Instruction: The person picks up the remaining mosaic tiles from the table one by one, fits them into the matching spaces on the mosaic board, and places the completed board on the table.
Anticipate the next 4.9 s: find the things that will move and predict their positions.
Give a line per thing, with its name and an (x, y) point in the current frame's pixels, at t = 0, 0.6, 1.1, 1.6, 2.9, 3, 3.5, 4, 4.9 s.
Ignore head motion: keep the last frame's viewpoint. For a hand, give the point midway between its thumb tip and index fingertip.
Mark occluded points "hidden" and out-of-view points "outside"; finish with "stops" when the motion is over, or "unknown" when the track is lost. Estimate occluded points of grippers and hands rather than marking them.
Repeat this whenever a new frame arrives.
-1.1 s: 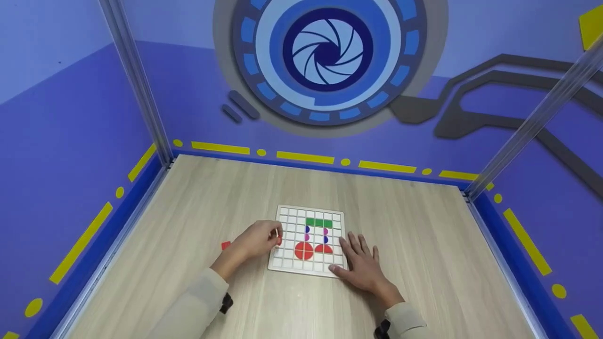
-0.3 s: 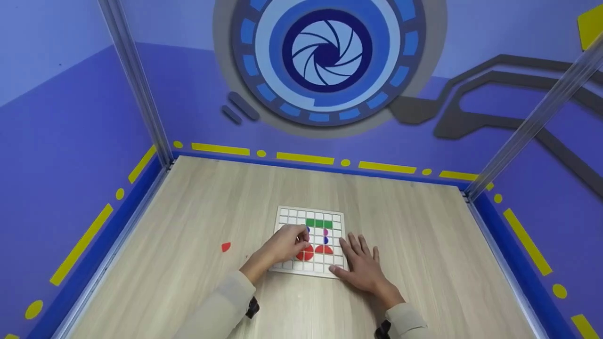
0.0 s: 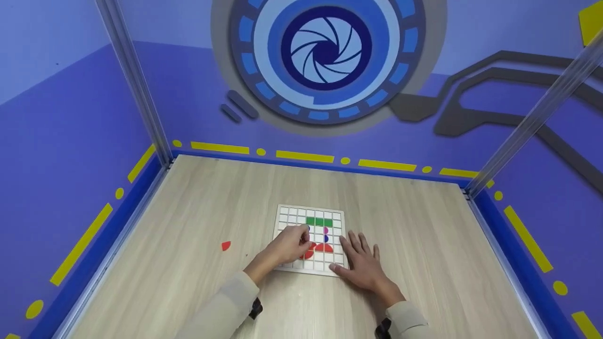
red quarter-circle tile: (312, 246) (314, 244) (321, 254) stops
left hand: (314, 246) (319, 245) (324, 254) (323, 255) (323, 259) (324, 258) (322, 258) (322, 256) (319, 252)

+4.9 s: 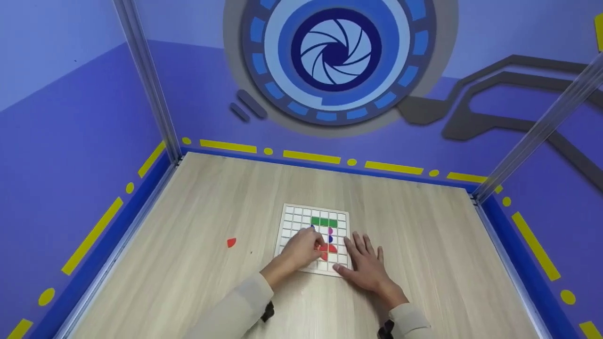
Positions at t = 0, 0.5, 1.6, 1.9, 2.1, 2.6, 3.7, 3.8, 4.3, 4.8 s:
red quarter-circle tile: (231, 242) hidden (232, 243) (236, 241) (248, 239) (287, 239) (334, 253) stops
left hand: (323, 252) (260, 231) (236, 246) (240, 245) (254, 243) (291, 240) (334, 254) (334, 255) (333, 254) (338, 258)

